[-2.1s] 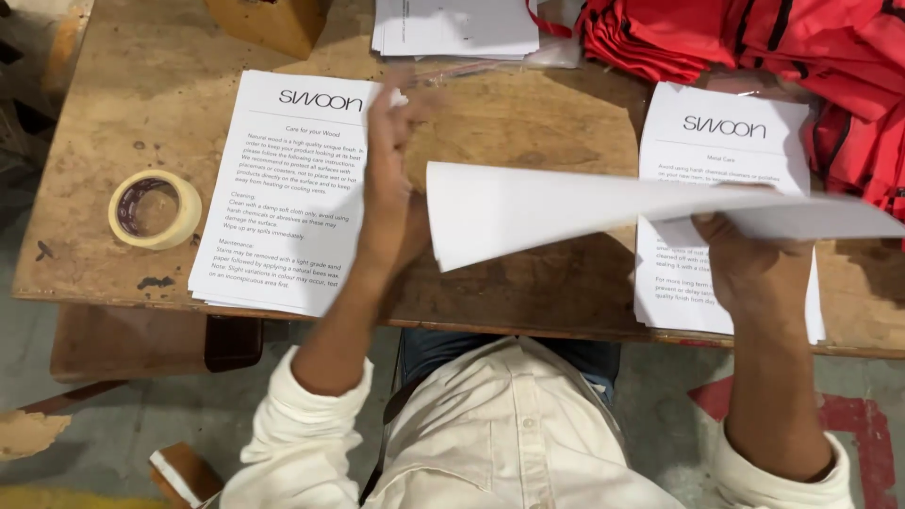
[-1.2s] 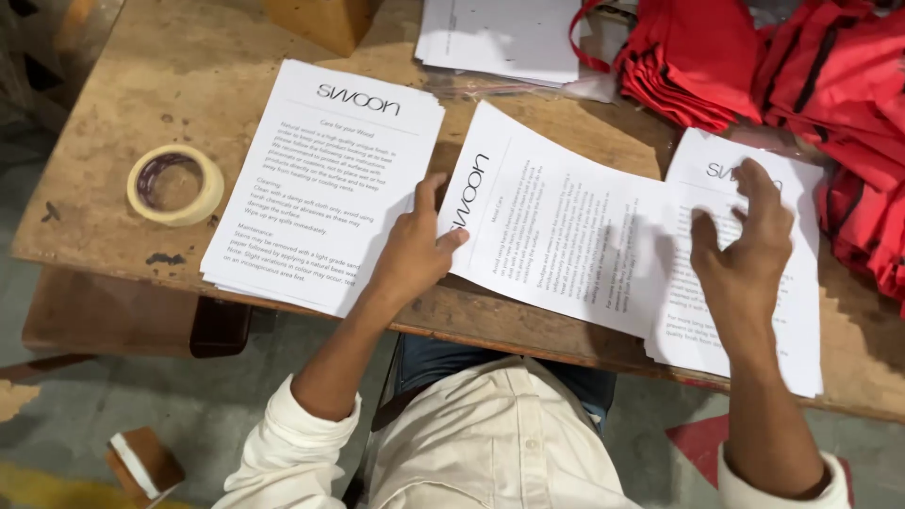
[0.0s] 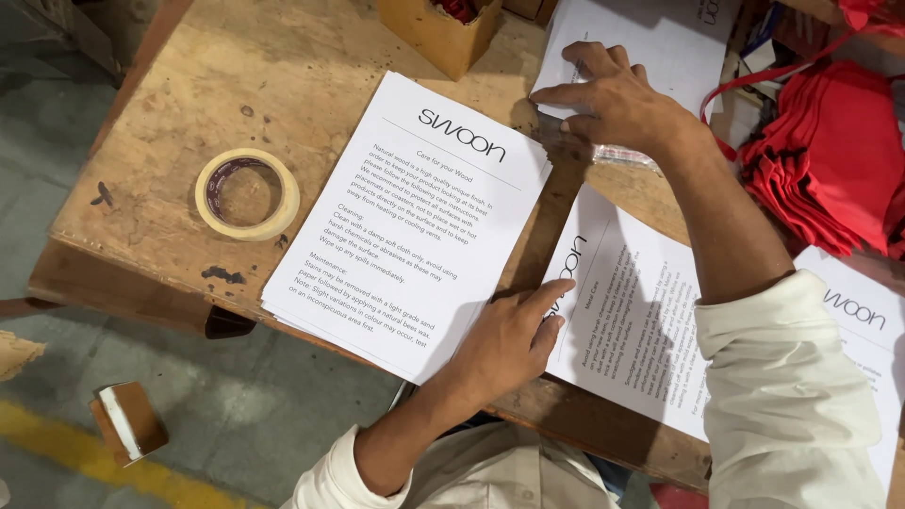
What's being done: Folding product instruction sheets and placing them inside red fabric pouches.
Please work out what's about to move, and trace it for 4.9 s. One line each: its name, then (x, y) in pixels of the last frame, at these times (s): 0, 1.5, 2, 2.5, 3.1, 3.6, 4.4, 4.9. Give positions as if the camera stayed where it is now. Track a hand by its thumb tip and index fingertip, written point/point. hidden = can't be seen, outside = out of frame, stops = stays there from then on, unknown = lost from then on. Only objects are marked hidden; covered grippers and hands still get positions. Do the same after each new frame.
white care instruction sheets bundle: (636, 311) (659, 314) (657, 314) (666, 320) (552, 280) (562, 249) (704, 363) (739, 339)
Harring media unit assembly sheet: (643, 57) (636, 53) (639, 58) (657, 55) (654, 345) (658, 339) (701, 355) (731, 336)
left hand: (559, 321)/(568, 283) (563, 323)/(569, 290) (564, 325)/(569, 291) (565, 323)/(566, 283) (538, 307)/(507, 241) (565, 308)/(535, 255) (587, 326)/(605, 312) (592, 300)/(600, 285)
right hand: (570, 134)/(540, 101) (643, 146)/(643, 114) (656, 130)/(647, 112) (674, 126)/(674, 116) (762, 416)/(745, 393) (762, 392)/(740, 378) (834, 377)/(879, 319) (820, 360)/(842, 341)

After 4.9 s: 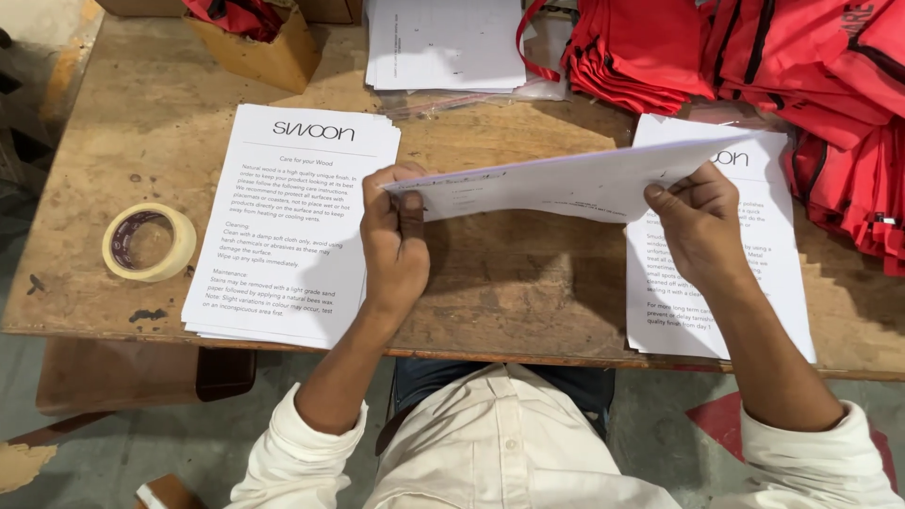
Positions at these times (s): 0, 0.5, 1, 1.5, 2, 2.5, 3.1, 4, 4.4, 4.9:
white care instruction sheets bundle: (559, 187) (571, 168) (551, 167) (531, 220) (498, 218) (498, 209) (528, 190) (512, 239) (511, 238) (512, 182)
Harring media unit assembly sheet: (559, 189) (571, 168) (551, 167) (496, 234) hidden hidden hidden hidden hidden hidden
left hand: (414, 189)/(415, 174) (417, 192)/(416, 187) (420, 186)/(410, 177) (444, 204)/(454, 214) (446, 200)/(461, 216) (456, 204)/(452, 210) (465, 199)/(462, 170) (465, 231)/(477, 187) (455, 231)/(489, 181) (521, 280)/(540, 239)
right hand: (653, 189)/(660, 165) (636, 192)/(641, 170) (657, 190)/(663, 171) (592, 270)/(580, 211) (521, 303)/(475, 257) (509, 310)/(502, 230) (552, 198)/(585, 137) (523, 237)/(543, 196) (574, 285)/(584, 256) (552, 221)/(550, 218)

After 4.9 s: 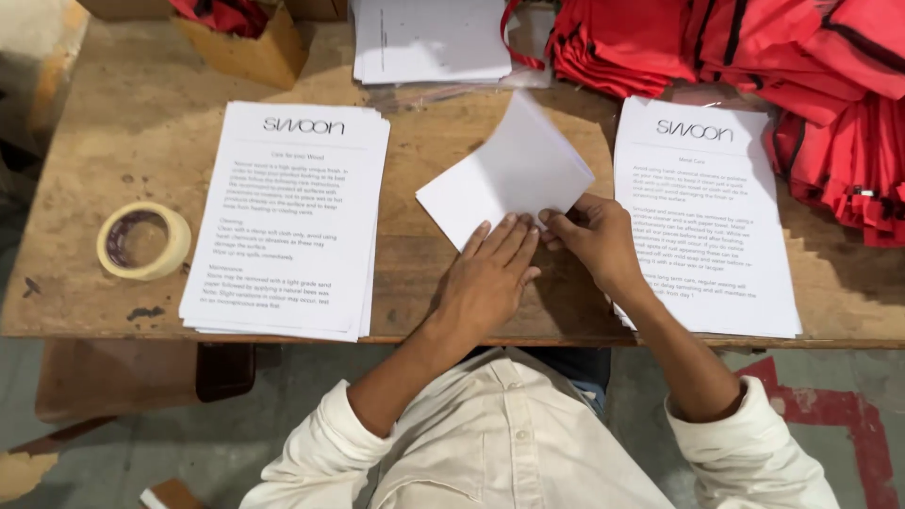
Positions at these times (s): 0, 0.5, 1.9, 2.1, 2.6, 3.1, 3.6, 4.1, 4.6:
white care instruction sheets bundle: (506, 177) (476, 206) (468, 210) (477, 206) (478, 204) (481, 220) (484, 235) (505, 210) (439, 158)
red HARDWARE fabric pouch: hidden hidden hidden hidden hidden hidden (630, 38) (604, 8) (605, 58)
left hand: (520, 273)/(536, 232) (507, 295)/(498, 263) (499, 283)/(485, 276) (511, 268)/(500, 258) (509, 269)/(538, 230) (485, 222)/(494, 179) (463, 206)/(489, 174) (466, 196)/(458, 192) (416, 172)/(417, 180)
right hand: (548, 214)/(546, 211) (544, 241)/(528, 204) (518, 259)/(518, 207) (559, 249)/(560, 213) (579, 266)/(573, 232) (560, 281)/(567, 279) (508, 252)/(527, 244) (604, 64)/(607, 41) (637, 94)/(649, 66)

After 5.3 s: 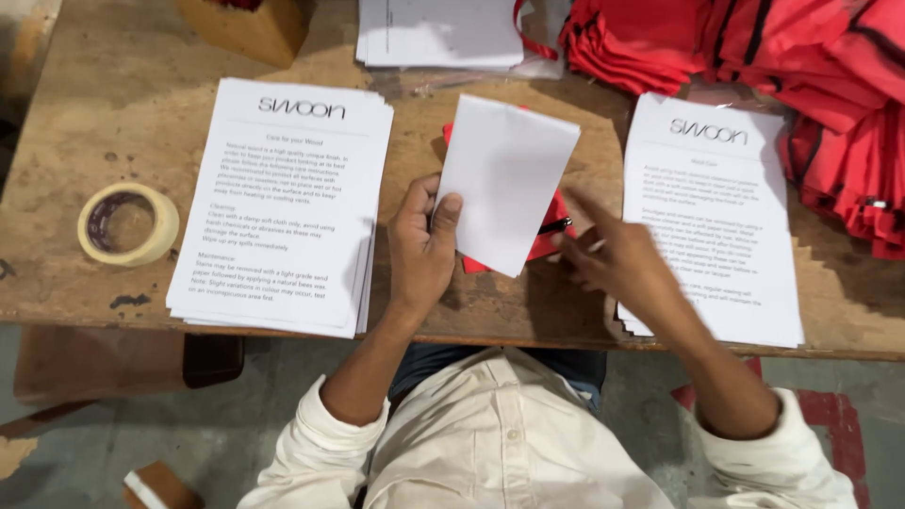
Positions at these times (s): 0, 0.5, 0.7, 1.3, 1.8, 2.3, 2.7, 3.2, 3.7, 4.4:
white care instruction sheets bundle: (505, 181) (688, 137) (648, 165) (588, 178) (602, 174) (634, 244) (571, 275) (559, 297) (545, 294) (539, 313)
red HARDWARE fabric pouch: (544, 226) (504, 176) (502, 178) (513, 177) (493, 200) (477, 200) (458, 213) (451, 213) (449, 207) (488, 186)
left hand: (458, 193)/(458, 185) (555, 213)/(539, 173) (573, 248)/(571, 208) (558, 236)/(565, 220) (489, 292)/(490, 266) (505, 250)/(503, 239) (517, 250)/(514, 243) (514, 239)/(508, 236) (519, 233)/(509, 232) (544, 251)/(549, 235)
right hand: (565, 236)/(568, 192) (649, 195)/(681, 168) (645, 211)/(677, 163) (577, 226)/(564, 231) (596, 213)/(588, 218) (636, 284)/(687, 232) (583, 306)/(601, 261) (589, 308)/(587, 270) (572, 293)/(577, 262) (567, 294)/(566, 262)

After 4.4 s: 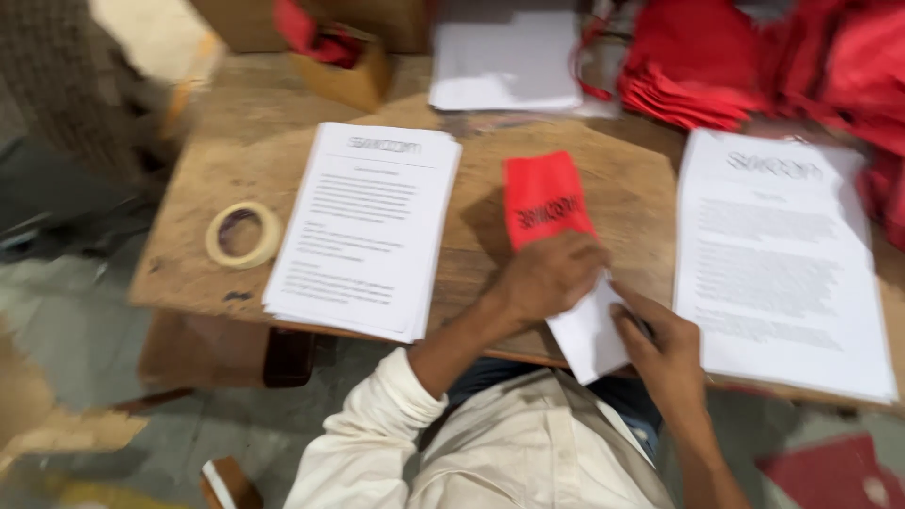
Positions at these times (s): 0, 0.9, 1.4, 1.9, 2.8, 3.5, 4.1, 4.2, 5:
white care instruction sheets bundle: (591, 332) (631, 319) hidden hidden hidden hidden hidden hidden hidden
red HARDWARE fabric pouch: (549, 212) (562, 256) (572, 244) (553, 249) (563, 264) outside hidden hidden hidden
left hand: (598, 273)/(604, 257) (599, 297)/(613, 278) (595, 304)/(610, 281) (593, 320)/(597, 279) (590, 309)/(605, 287) (600, 339)/(611, 316) (598, 329)/(603, 311) (600, 328)/(606, 309) (453, 282)/(420, 235)
right hand: (619, 316)/(620, 286) (620, 326)/(621, 325) unknown

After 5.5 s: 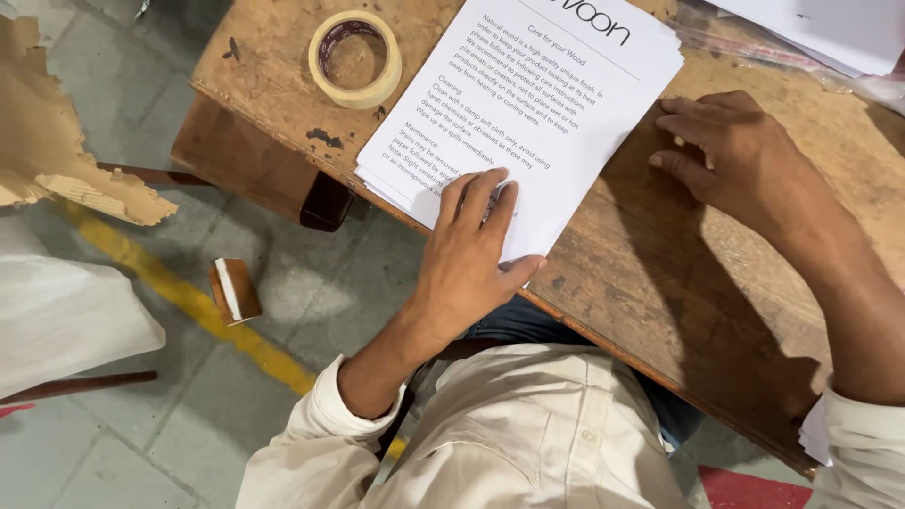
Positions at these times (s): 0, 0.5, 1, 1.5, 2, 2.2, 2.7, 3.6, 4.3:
Swoon wood care sheet: (516, 120) (516, 120) (516, 120) (521, 137) (632, 193) (742, 209) (739, 219) (736, 217) (675, 213)
Swoon metal care sheet: outside outside outside outside outside outside outside outside (799, 247)
left hand: (537, 267)/(509, 190) (509, 294)/(509, 207) (504, 283)/(510, 207) (504, 256)/(505, 234) (664, 320)/(692, 314) (702, 368)/(765, 320) (698, 327)/(741, 304) (690, 341)/(722, 330) (681, 378)/(700, 374)
right hand: (658, 163)/(663, 126) (595, 243)/(592, 209) (538, 283)/(541, 252) (539, 281)/(541, 251) (754, 265)/(738, 221) (759, 300)/(813, 260) outside outside (728, 280)/(740, 264)

